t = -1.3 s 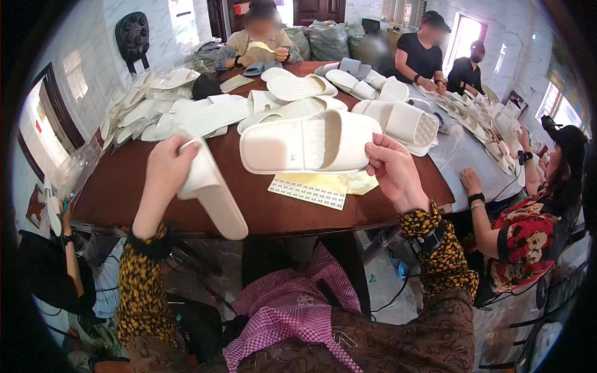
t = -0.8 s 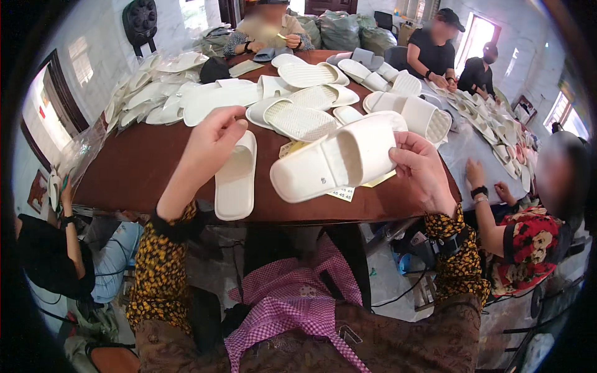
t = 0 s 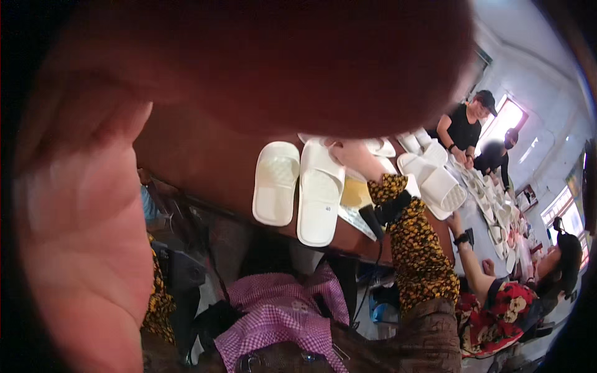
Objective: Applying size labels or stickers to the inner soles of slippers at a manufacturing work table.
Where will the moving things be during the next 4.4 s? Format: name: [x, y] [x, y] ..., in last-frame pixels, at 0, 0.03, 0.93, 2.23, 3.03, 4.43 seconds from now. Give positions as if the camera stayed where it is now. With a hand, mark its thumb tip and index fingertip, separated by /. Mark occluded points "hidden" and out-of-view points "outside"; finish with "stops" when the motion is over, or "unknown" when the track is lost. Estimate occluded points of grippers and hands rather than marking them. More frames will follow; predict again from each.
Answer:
left hand: [307, 180]/[295, 149] [311, 175]/[299, 146] [314, 232]/[300, 179] [290, 230]/[299, 207] stops
right hand: [333, 149]/[328, 146] [333, 148]/[328, 145] [441, 292]/[443, 275] [322, 364]/[322, 362] [343, 316]/[349, 308] [329, 300]/[335, 288]

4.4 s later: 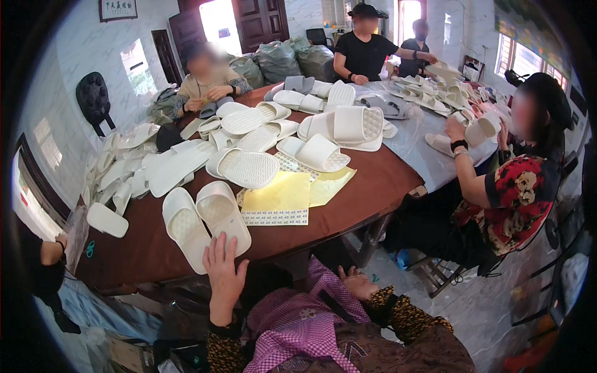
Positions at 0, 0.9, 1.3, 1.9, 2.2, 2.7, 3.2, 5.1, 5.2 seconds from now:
left hand: [243, 262]/[233, 239] [241, 263]/[231, 238] [239, 263]/[230, 237] [239, 262]/[231, 238] [242, 260]/[230, 236] [241, 244]/[229, 231] [229, 234]/[224, 226] [219, 229]/[220, 227] [219, 229]/[220, 226]
right hand: [343, 285]/[341, 270] [367, 247]/[363, 231] [555, 215]/[561, 167] unknown

